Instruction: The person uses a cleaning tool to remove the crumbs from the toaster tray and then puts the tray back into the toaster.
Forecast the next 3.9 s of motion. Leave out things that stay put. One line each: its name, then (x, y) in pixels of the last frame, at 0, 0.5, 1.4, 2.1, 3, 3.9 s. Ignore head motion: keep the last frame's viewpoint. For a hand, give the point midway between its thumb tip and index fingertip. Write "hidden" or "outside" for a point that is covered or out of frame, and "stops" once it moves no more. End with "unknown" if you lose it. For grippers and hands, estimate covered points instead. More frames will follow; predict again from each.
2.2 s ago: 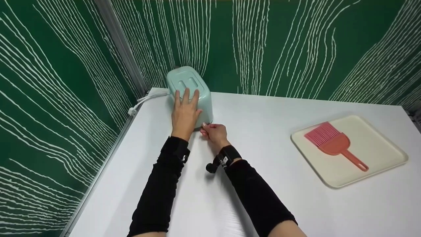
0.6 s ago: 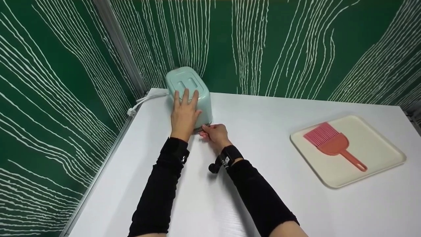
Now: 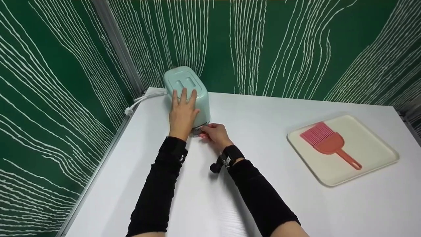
metal toaster crumb tray: (199, 130) (199, 131) (199, 133) (200, 134) (202, 135) (204, 137)
right hand: (211, 127) (212, 129) (211, 130) (212, 132) (215, 136) (217, 140)

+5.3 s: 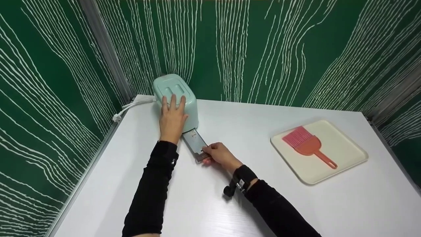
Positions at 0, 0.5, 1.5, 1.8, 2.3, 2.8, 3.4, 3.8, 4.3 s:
metal toaster crumb tray: (195, 144) (197, 145) (208, 147) (215, 145) (227, 139) (245, 131) (257, 127) (256, 128) (260, 129)
left hand: (194, 104) (195, 105) (195, 105) (195, 105) (201, 106) (217, 112) (255, 130) (266, 134) (271, 133)
right hand: (211, 150) (214, 152) (225, 156) (232, 154) (243, 150) (260, 143) (271, 139) (270, 142) (272, 143)

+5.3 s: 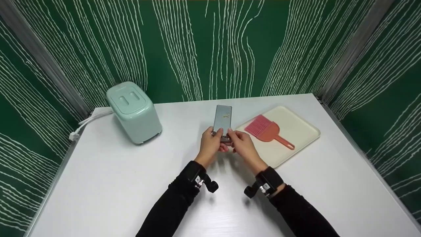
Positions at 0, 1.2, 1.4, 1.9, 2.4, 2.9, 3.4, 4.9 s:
metal toaster crumb tray: (222, 122) (216, 127) (216, 127) (216, 127) (217, 127) (218, 127) (225, 128) (243, 137)
orange hand brush with pink bristles: (267, 131) (267, 131) (267, 131) (268, 132) (269, 133) (271, 129) (276, 122) (265, 128)
left hand: (231, 130) (224, 133) (224, 133) (224, 133) (223, 134) (225, 134) (231, 135) (254, 133)
right hand: (236, 133) (287, 139) (286, 139) (286, 142) (286, 143) (286, 137) (290, 132) (277, 136)

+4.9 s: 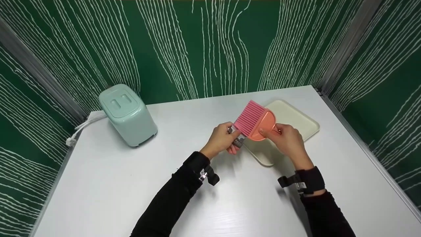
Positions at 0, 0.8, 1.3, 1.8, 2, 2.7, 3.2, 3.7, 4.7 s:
metal toaster crumb tray: (238, 136) (242, 139) (243, 140) (243, 140) (243, 138) (247, 128) (249, 127) stops
orange hand brush with pink bristles: (261, 124) (265, 124) (266, 124) (266, 124) (267, 124) (272, 125) (275, 124) (278, 123) (283, 123)
right hand: (274, 132) (279, 133) (280, 132) (281, 133) (282, 133) (285, 134) (288, 133) (291, 132) (295, 131)

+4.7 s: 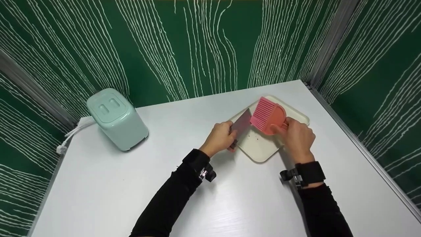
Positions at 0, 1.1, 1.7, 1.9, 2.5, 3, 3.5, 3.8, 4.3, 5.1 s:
orange hand brush with pink bristles: (272, 118) (273, 118) (262, 142) (260, 142) (266, 135) stops
right hand: (285, 126) (286, 128) (278, 146) (277, 146) (280, 140) stops

